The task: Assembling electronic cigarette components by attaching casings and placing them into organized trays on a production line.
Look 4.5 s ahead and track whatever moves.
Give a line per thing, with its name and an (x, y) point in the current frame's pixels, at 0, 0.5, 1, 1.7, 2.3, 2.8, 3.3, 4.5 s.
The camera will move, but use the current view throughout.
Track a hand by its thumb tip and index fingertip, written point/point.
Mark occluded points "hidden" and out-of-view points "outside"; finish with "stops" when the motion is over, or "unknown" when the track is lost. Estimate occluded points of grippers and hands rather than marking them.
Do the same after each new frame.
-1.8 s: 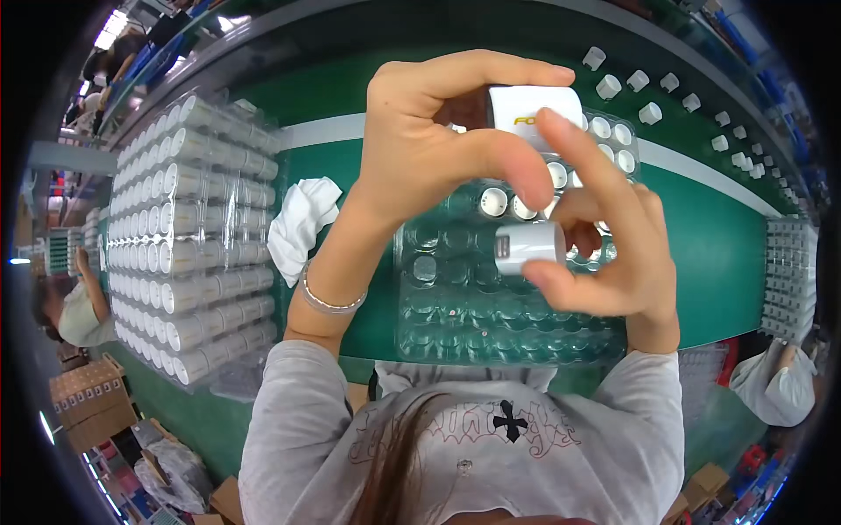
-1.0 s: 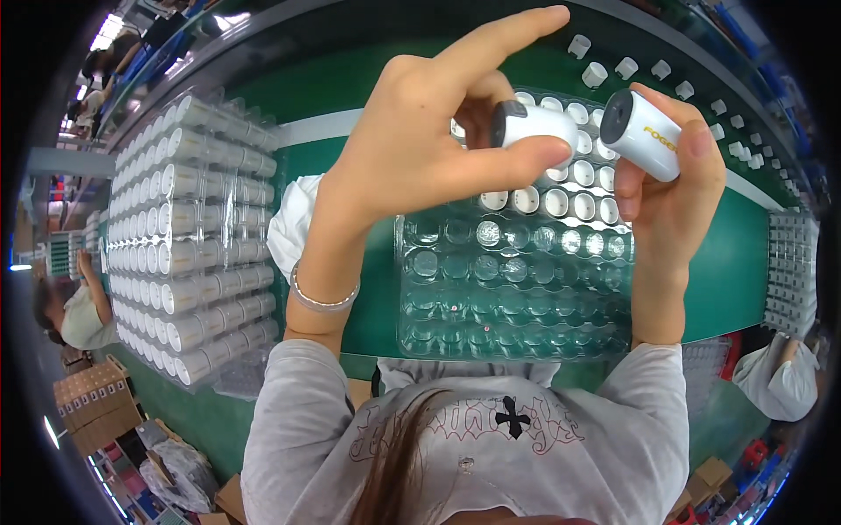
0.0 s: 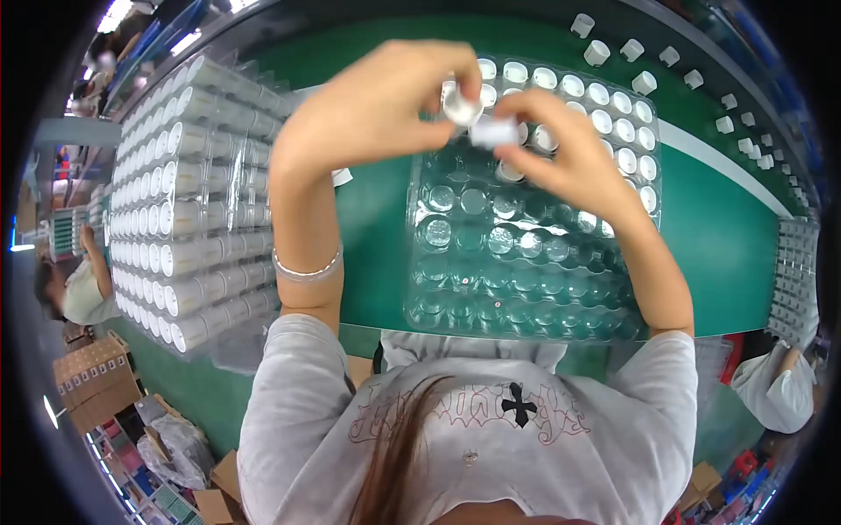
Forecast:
white e-cigarette pod: (460, 106) (450, 158) stops
white e-cigarette pod: (495, 131) (484, 162) stops
white e-cigarette pod: (632, 50) (632, 50) (610, 40) (516, 15) (551, 61) (557, 75) (566, 80) (446, 198)
white e-cigarette pod: (644, 83) hidden hidden (635, 54) (640, 101) (618, 97) (624, 102) (479, 201)
left hand: (442, 121)/(462, 95) (424, 142)/(429, 112) (430, 160)/(453, 95) (475, 61)/outside (520, 113)/(513, 29) (526, 32)/(540, 95) (546, 43)/(556, 99) (428, 205)/(453, 181)
right hand: (503, 151)/(500, 113) (617, 51)/(626, 27) (599, 39)/(612, 24) (641, 85)/(642, 6) (608, 134)/(648, 62) (655, 67)/(607, 90) (689, 98)/(609, 87) (493, 216)/(475, 187)

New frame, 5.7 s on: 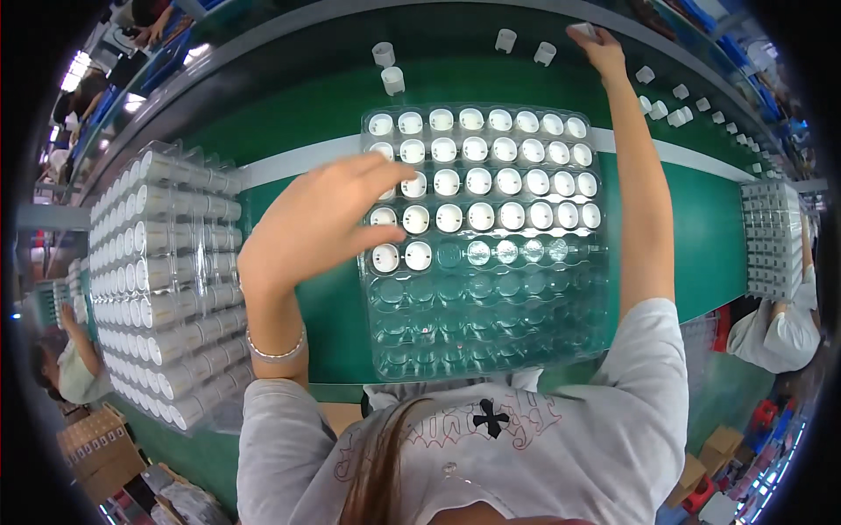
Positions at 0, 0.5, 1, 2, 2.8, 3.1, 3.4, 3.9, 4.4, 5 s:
white e-cigarette pod: (585, 31) (289, 274) (261, 289) (332, 239) (363, 179) (391, 188) (396, 187) (449, 265) (430, 262) (430, 262)
white e-cigarette pod: hidden (503, 136) (523, 147) (527, 164) (477, 116) (467, 152) (469, 155) (475, 254) (459, 260) (459, 260)
white e-cigarette pod: hidden hidden hidden hidden hidden hidden hidden (567, 89) (567, 89) (549, 62)
white e-cigarette pod: hidden hidden hidden hidden hidden hidden hidden (589, 92) (589, 92) (553, 85)
left hand: (390, 236)/(407, 178) (423, 195)/(437, 122) (405, 209)/(380, 113) (449, 201)/(406, 112) (429, 139)/(400, 128) (447, 194)/(411, 86) (454, 198)/(409, 87) (447, 269)/(464, 238) (431, 262)/(457, 224) (442, 212)/(448, 159)
right hand: (572, 35)/(587, 32) (484, 180)/(468, 91) (517, 189)/(533, 105) (559, 183)/(551, 102) (526, 131)/(503, 96) (474, 172)/(490, 110) (477, 174)/(494, 108) (490, 270)/(484, 228) (580, 91)/(592, 59) (550, 73)/(548, 66)

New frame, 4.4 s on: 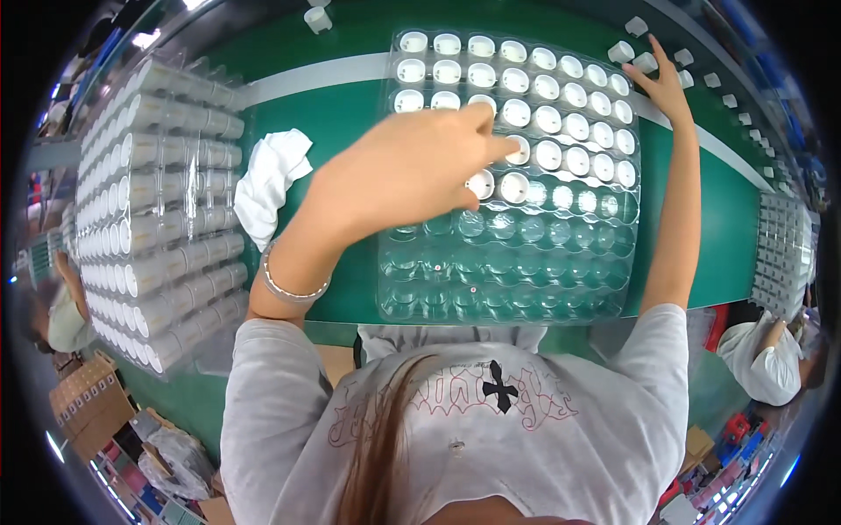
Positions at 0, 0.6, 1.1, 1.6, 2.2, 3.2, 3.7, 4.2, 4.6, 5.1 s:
white e-cigarette pod: (622, 52) (610, 23) outside (540, 37) (527, 31) (531, 70) (532, 55) (529, 47) (518, 61) (558, 191)
white e-cigarette pod: (644, 62) (610, 46) (597, 60) (652, 77) (630, 68) (606, 80) (605, 59) (594, 61) (673, 86) (582, 197)
left hand: (464, 191)/(498, 155) (495, 132)/(512, 76) (505, 56)/outside (502, 86)/outside (507, 68)/outside (484, 20)/(485, 59) (546, 107)/outside (527, 101)/outside (544, 103)/(519, 7) (545, 216)/(566, 189)
right hand: (630, 62)/(646, 36) (608, 34)/(605, 29) (628, 89)/(598, 12) (682, 137)/(663, 38) (648, 119)/(645, 27) (670, 64)/(590, 63) (583, 91)/(627, 36) (563, 88)/(619, 38) (670, 139)/(689, 67) (582, 213)/(588, 181)

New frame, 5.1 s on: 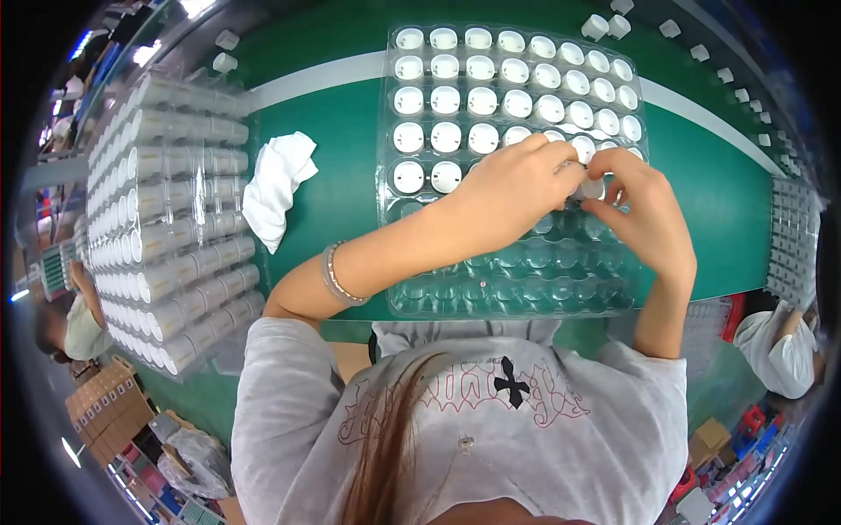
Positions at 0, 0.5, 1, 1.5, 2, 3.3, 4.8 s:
white e-cigarette pod: (595, 28) (595, 28) outside (467, 2) (524, 30) outside (459, 35)
white e-cigarette pod: (618, 26) (610, 25) (573, 6) (608, 27) (617, 35) (605, 13) (484, 149)
left hand: (555, 207)/(576, 179) (540, 152)/(545, 117) (500, 75)/(504, 11) (479, 65)/outside (529, 88)/outside (506, 44)/outside outside/(469, 45)
right hand: (593, 203)/(598, 170) (609, 29)/(604, 4) (567, 21)/outside (631, 79)/(623, 2) (626, 112)/(653, 23) (612, 66)/(611, 14) (588, 208)/(546, 32)

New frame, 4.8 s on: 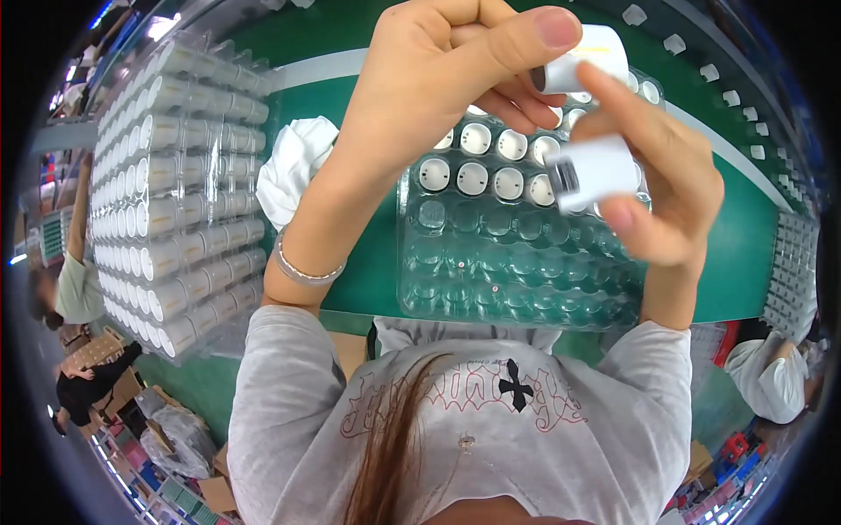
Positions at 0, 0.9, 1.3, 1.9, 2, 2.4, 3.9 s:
white e-cigarette pod: (582, 60) (615, 81) (632, 75) (599, 52) (589, 47) (584, 47) hidden
white e-cigarette pod: (593, 173) (688, 115) (675, 204) (616, 178) (633, 176) (643, 151) (751, 251)
left hand: (534, 10)/(523, 54) (583, 132)/outside (571, 141)/outside (563, 112)/outside (565, 92)/outside (557, 92)/(580, 3) unknown
right hand: (623, 230)/(601, 55) (644, 138)/(726, 109) (652, 290)/(711, 127) (606, 225)/(592, 91) (618, 215)/(595, 84) (633, 178)/(599, 52) (737, 270)/(776, 187)

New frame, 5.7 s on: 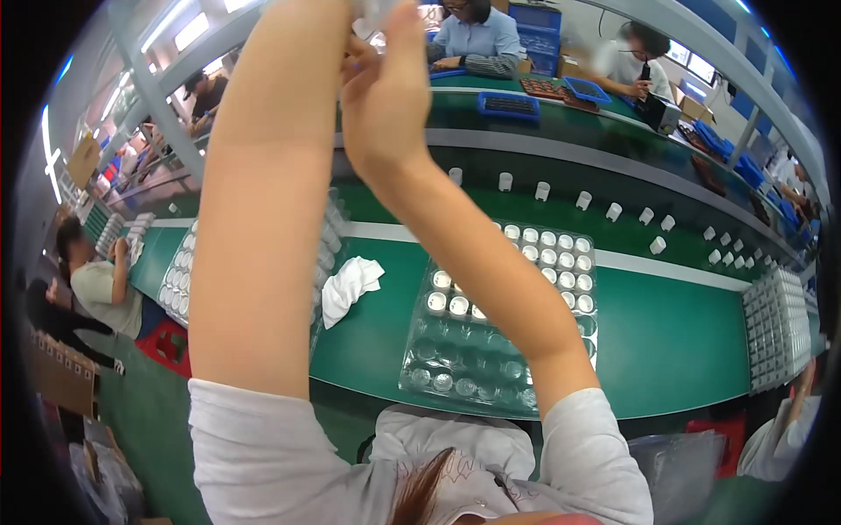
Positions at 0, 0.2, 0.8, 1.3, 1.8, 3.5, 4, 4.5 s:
white e-cigarette pod: (374, 13) (399, 53) (392, 140) (451, 201) (572, 202) (608, 217) (607, 212) (599, 210)
white e-cigarette pod: (541, 192) (541, 192) (541, 192) (541, 192) (548, 172) (530, 188) (531, 186) (539, 195)
right hand: (431, 10)/outside (425, 70)/(367, 30) (379, 165)/(389, 121) (445, 215)/(439, 195) (563, 219)/(574, 189) (650, 210)/(594, 203) (641, 211)/(597, 197) (574, 223)/(599, 182)

